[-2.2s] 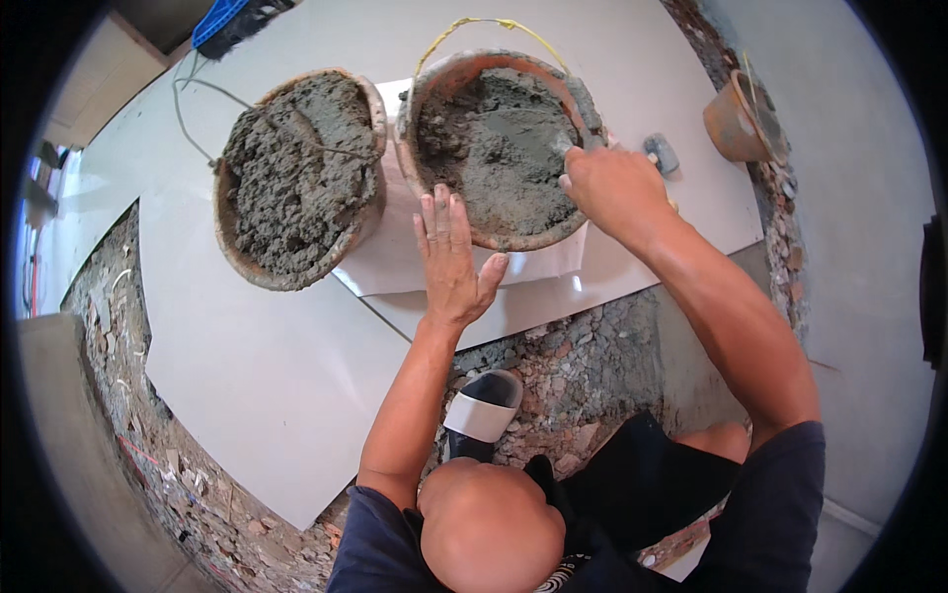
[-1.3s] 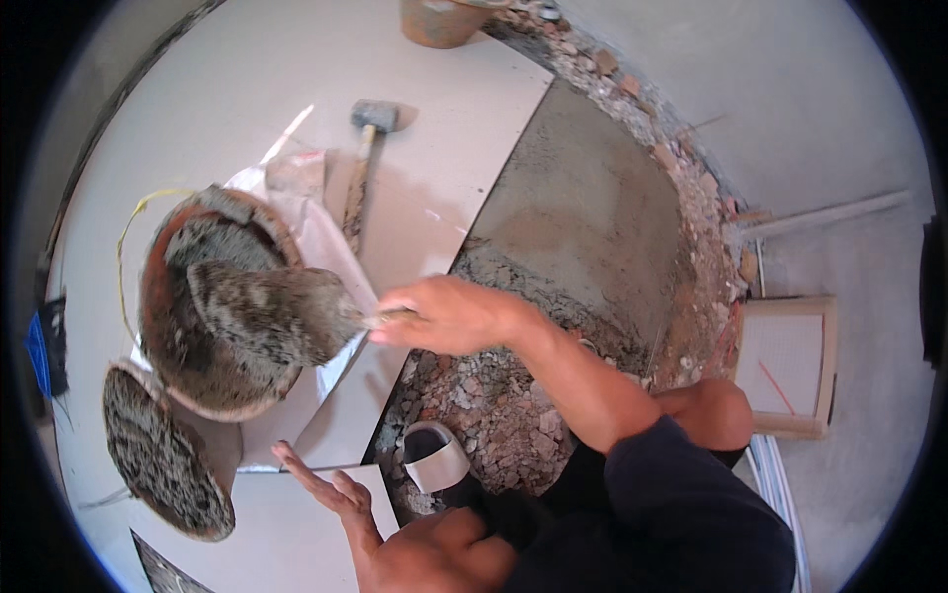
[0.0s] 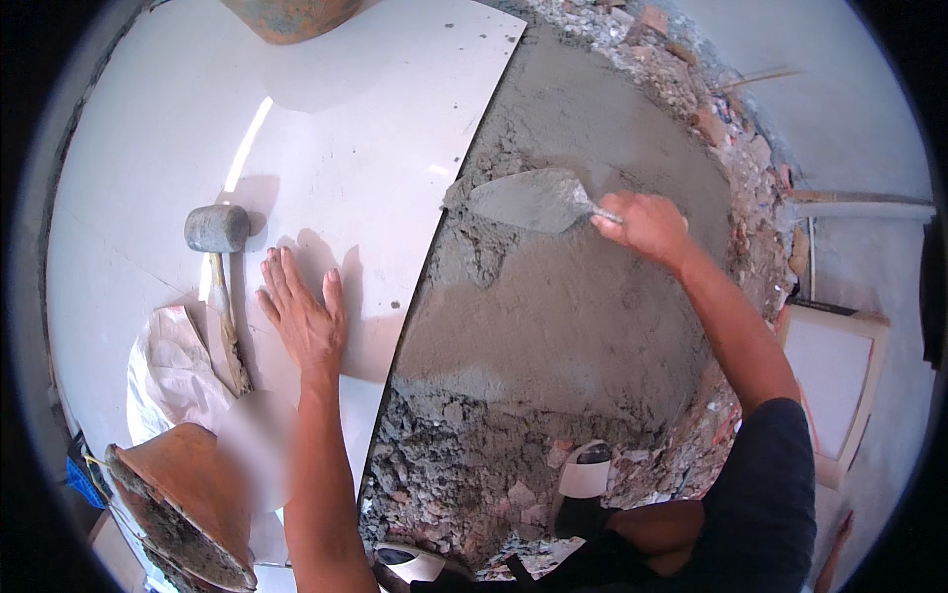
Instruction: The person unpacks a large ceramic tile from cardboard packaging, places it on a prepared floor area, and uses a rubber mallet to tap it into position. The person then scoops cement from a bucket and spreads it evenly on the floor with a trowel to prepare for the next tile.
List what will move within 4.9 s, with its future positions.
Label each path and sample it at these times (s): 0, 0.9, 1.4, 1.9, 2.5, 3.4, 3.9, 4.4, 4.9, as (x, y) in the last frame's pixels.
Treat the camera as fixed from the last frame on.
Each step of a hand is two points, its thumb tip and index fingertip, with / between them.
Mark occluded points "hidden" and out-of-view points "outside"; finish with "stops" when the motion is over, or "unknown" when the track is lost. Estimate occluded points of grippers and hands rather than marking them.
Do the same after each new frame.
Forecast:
pointed steel trowel with wooden handle: (545, 202) (572, 106) (522, 292) (596, 87) (525, 284) (541, 251) (493, 368) (545, 376) (131, 496)
right hand: (599, 222)/(611, 215) (600, 119)/(626, 138) (576, 313)/(597, 306) (624, 112)/(637, 123) (574, 303)/(592, 304) (572, 284)/(584, 306) (531, 395)/(555, 386) (584, 412)/(604, 394) (166, 514)/(160, 503)

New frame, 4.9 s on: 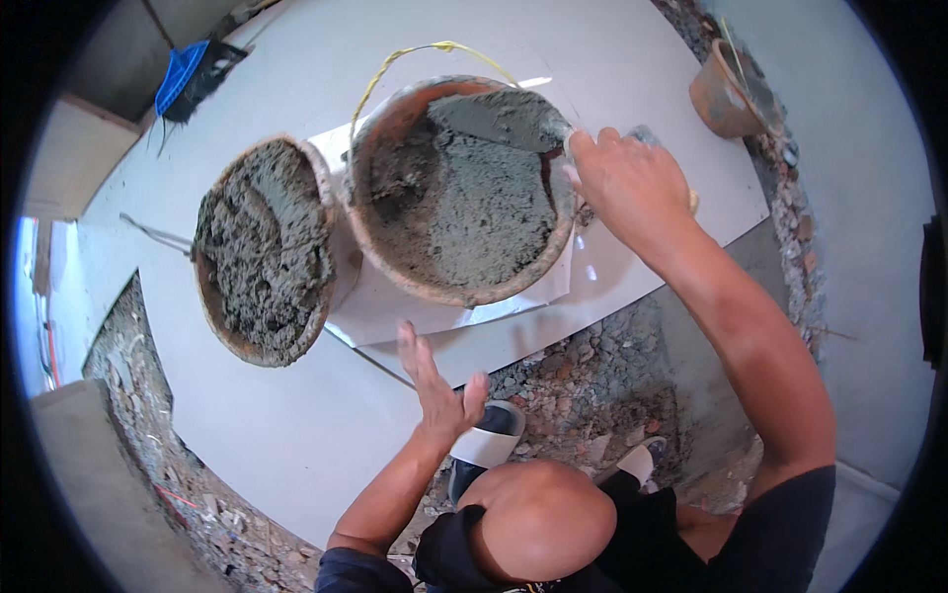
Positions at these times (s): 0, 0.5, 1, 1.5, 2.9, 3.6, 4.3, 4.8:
pointed steel trowel with wooden handle: (521, 122) (500, 191) (668, 295) (720, 435) (690, 448) (513, 92) (479, 170) (461, 228)
left hand: (491, 373)/(429, 332) (504, 310)/(428, 265) (458, 305)/(398, 253) (433, 290)/(366, 229) (399, 270)/(357, 230) (427, 254)/(370, 222) (427, 246)/(369, 220) (419, 241)/(366, 214)
right hand: (587, 176)/(597, 169) (541, 230)/(551, 213) (694, 341)/(697, 325) (711, 472)/(724, 465) (677, 469)/(670, 475) (572, 139)/(578, 136) (511, 209)/(517, 203) (507, 279)/(519, 273)

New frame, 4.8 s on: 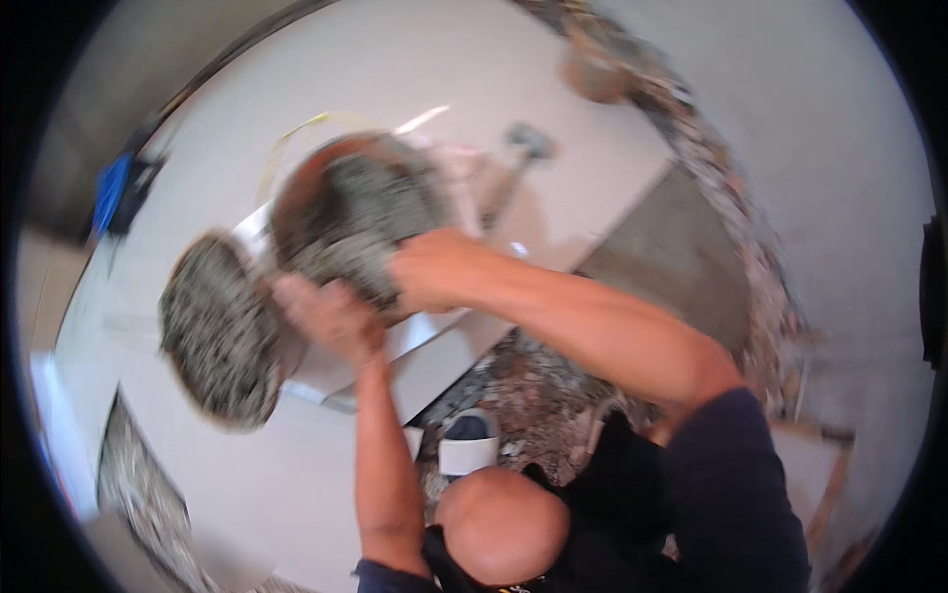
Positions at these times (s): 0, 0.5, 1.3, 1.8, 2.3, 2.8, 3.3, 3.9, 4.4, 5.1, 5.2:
pointed steel trowel with wooden handle: (367, 264) (513, 268) (758, 276) (715, 252) (743, 288) (746, 312) (707, 231) (696, 215) (679, 184) (693, 193) (693, 198)
left hand: (337, 286)/(291, 277) (493, 258)/(439, 199) (580, 182)/(560, 161) (588, 182)/(566, 158) (582, 181)/(563, 156) (585, 181)/(564, 158) (591, 189)/(570, 163) (596, 191)/(574, 166) unknown
right hand: (418, 294)/(429, 286) (559, 307)/(549, 301) (747, 304)/(754, 307) (706, 255)/(704, 259) (739, 304)/(739, 308) (740, 324)/(742, 329) (711, 233)/(705, 239) (699, 213)/(693, 219) (680, 192)/(677, 200) (700, 204)/(695, 210) (701, 205)/(696, 211)

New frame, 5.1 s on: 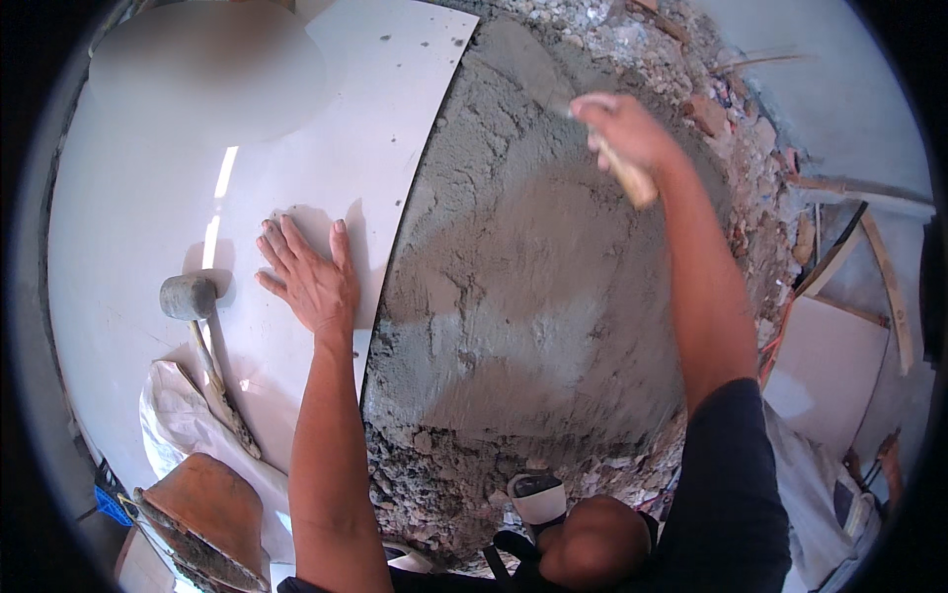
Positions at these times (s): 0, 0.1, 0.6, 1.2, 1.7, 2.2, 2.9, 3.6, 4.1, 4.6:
pointed steel trowel with wooden handle: (545, 86) (550, 95) (523, 197) (542, 113) (577, 81) (512, 83) (628, 137) (562, 269) (611, 237) (633, 352)
right hand: (569, 111)/(568, 113) (571, 109)/(571, 113) (569, 238)/(569, 215) (600, 129)/(603, 113) (582, 86)/(577, 93) (535, 117)/(543, 117) (645, 176)/(647, 180) (597, 300)/(598, 288) (623, 278)/(620, 276) (635, 396)/(641, 380)

